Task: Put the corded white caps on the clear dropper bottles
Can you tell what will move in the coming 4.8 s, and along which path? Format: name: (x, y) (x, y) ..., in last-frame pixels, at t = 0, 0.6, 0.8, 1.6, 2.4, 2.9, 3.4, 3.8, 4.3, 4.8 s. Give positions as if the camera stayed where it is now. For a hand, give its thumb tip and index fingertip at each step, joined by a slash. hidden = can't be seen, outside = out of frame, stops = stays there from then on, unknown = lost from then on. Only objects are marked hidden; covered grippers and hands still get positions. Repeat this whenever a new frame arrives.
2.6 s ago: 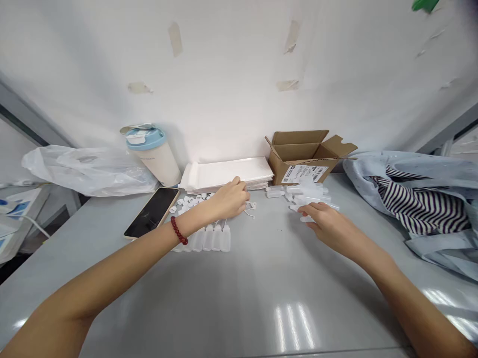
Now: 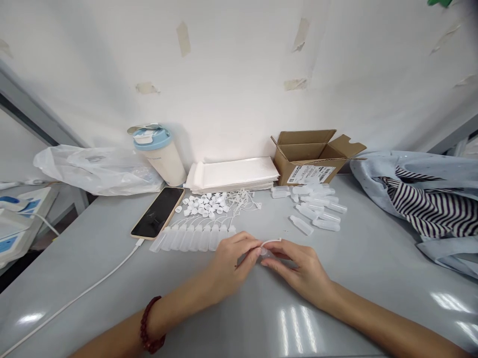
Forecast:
clear dropper bottle: (265, 254) (285, 226) (285, 228) (270, 251) (269, 255) (266, 253) (267, 255) (253, 245) (241, 240) (242, 241)
corded white cap: (263, 246) (282, 223) (282, 225) (268, 248) (267, 250) (264, 248) (266, 238) (252, 231) (240, 226) hidden
left hand: (260, 248)/(270, 257) (252, 256)/(260, 233) (257, 262)/(266, 239) (268, 265)/(274, 244) (264, 255)/(269, 250) (261, 253)/(267, 251) (271, 267)/(274, 249) (257, 255)/(257, 238) (243, 250)/(245, 233) (242, 250)/(248, 236)
right hand: (265, 259)/(260, 252) (285, 232)/(285, 226) (286, 234)/(285, 227) (269, 256)/(270, 250) (271, 260)/(264, 255) (265, 258)/(262, 252) (264, 257)/(269, 247) (265, 251)/(261, 238) (285, 223)/(283, 217) (291, 218)/(291, 215)

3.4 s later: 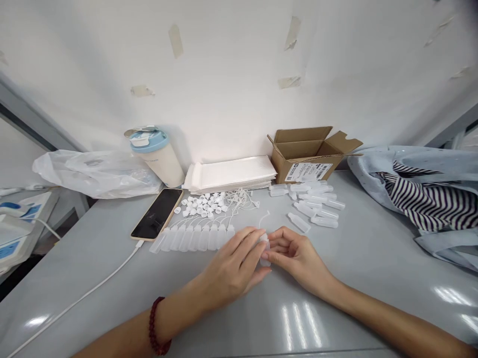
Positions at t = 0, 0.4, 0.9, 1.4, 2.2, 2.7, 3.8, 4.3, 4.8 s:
clear dropper bottle: (264, 254) (251, 244) (239, 239) stops
corded white cap: (264, 237) (250, 230) (239, 226) hidden hidden hidden hidden hidden hidden
left hand: (269, 265)/(271, 247) (255, 253)/(255, 237) (241, 249)/(243, 232) (241, 249)/(247, 235) (240, 250)/(243, 237) (239, 253)/(242, 238) (238, 250)/(244, 234) stops
right hand: (262, 255)/(267, 245) (263, 249)/(259, 236) (282, 221)/(280, 215) (288, 215)/(289, 213) stops

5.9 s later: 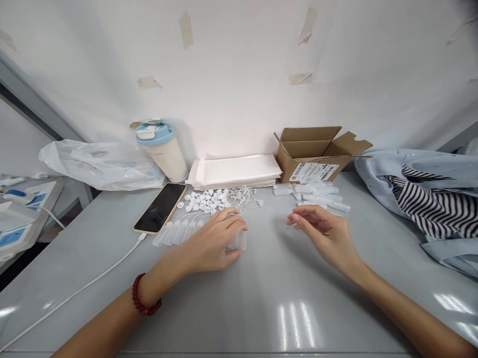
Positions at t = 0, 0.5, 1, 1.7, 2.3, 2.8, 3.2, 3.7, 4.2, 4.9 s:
clear dropper bottle: hidden hidden (306, 219) (295, 225) (290, 225) (286, 233) (285, 237) (280, 244) (283, 243) (279, 252)
corded white cap: hidden hidden hidden (258, 188) (273, 221) (274, 228) (274, 231) (272, 238) (278, 228) (275, 235)
left hand: (238, 248)/(248, 235) (238, 250)/(248, 235) (247, 222)/(253, 218) (255, 188)/(260, 191) (274, 222)/(272, 222) (274, 227)/(278, 232) (279, 230)/(277, 234) (273, 242)/(273, 241) (277, 248)/(278, 231) (276, 265)/(283, 243)
right hand: (294, 217)/(293, 215) (294, 217)/(293, 214) (301, 219)/(301, 213) (297, 227)/(292, 224) (288, 231)/(280, 221) (290, 237)/(273, 224) (283, 242)/(277, 232) (278, 250)/(272, 241) (284, 240)/(272, 231) (274, 249)/(258, 247)

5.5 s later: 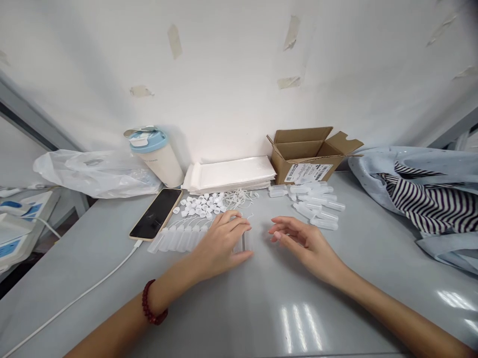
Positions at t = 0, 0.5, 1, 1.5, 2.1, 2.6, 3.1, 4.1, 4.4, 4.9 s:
clear dropper bottle: (303, 211) (303, 211) (303, 211) (303, 210) (302, 208) (303, 209) (273, 234) (263, 247) (267, 245) (266, 250)
corded white cap: hidden hidden hidden hidden hidden (231, 189) (253, 230) (258, 242) (262, 236) (263, 234)
left hand: (250, 253)/(253, 231) (246, 253)/(249, 235) (244, 253)/(250, 235) (251, 248)/(249, 228) (233, 208)/(229, 217) (233, 191)/(232, 198) (253, 229)/(250, 230) (266, 250)/(265, 250) (264, 251)/(262, 243) (272, 262)/(271, 237)
right hand: (277, 233)/(270, 223) (279, 229)/(274, 223) (281, 227)/(276, 221) (285, 221)/(281, 215) (306, 215)/(297, 212) (307, 213)/(299, 211) (276, 238)/(272, 225) (270, 259)/(257, 243) (267, 248)/(261, 238) (265, 246)/(263, 241)

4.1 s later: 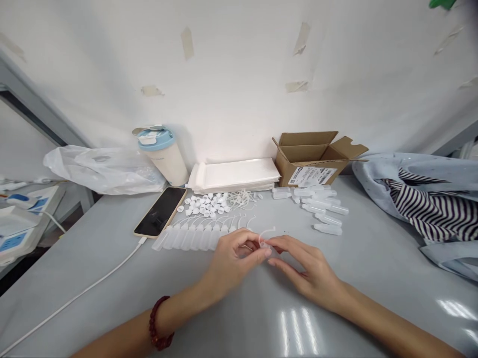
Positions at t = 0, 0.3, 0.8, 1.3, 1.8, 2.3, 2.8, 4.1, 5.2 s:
clear dropper bottle: (268, 248) (271, 246) (271, 251) (262, 243) stops
clear dropper bottle: (328, 229) (328, 229) (328, 229) (328, 229) (328, 229) (328, 229) (328, 229) hidden (297, 227)
corded white cap: (263, 243) (267, 237) (267, 235) (261, 229) (258, 230) stops
left hand: (270, 251)/(269, 251) (268, 252)/(266, 244) (276, 264)/(276, 238) (263, 250)/(269, 230) (259, 252)/(267, 235) (258, 253)/(264, 234) (259, 253)/(263, 232) (260, 248)/(260, 223) (244, 220)/(243, 213)
right hand: (274, 260)/(262, 244) (271, 249)/(265, 239) (270, 247)/(267, 242) (269, 244)/(262, 235) (268, 250)/(257, 236) (268, 251)/(258, 236) (268, 251)/(260, 235) (285, 232)/(278, 226) (300, 230)/(295, 228)

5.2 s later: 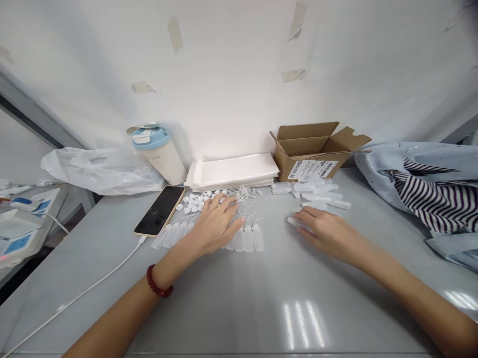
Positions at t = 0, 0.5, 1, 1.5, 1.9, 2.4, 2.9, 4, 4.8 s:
clear dropper bottle: (297, 223) (280, 224) (279, 226) (278, 226) (276, 224) (278, 224) (278, 227) (276, 250) (273, 262)
corded white cap: hidden hidden hidden (241, 191) (263, 209) (270, 219) (275, 223) (273, 234) (276, 242)
left hand: (242, 217)/(242, 210) (245, 216)/(244, 208) (241, 212)/(241, 199) (245, 216)/(243, 190) (264, 248)/(261, 212) (268, 260)/(270, 228) (271, 268)/(279, 240) (273, 258)/(279, 238) (271, 263)/(286, 248)
right hand: (300, 225)/(295, 224) (284, 229)/(277, 222) (284, 230)/(276, 221) (282, 231)/(275, 222) (283, 233)/(277, 212) (284, 234)/(274, 217) (284, 236)/(274, 219) (280, 244)/(266, 236) (277, 256)/(260, 246)

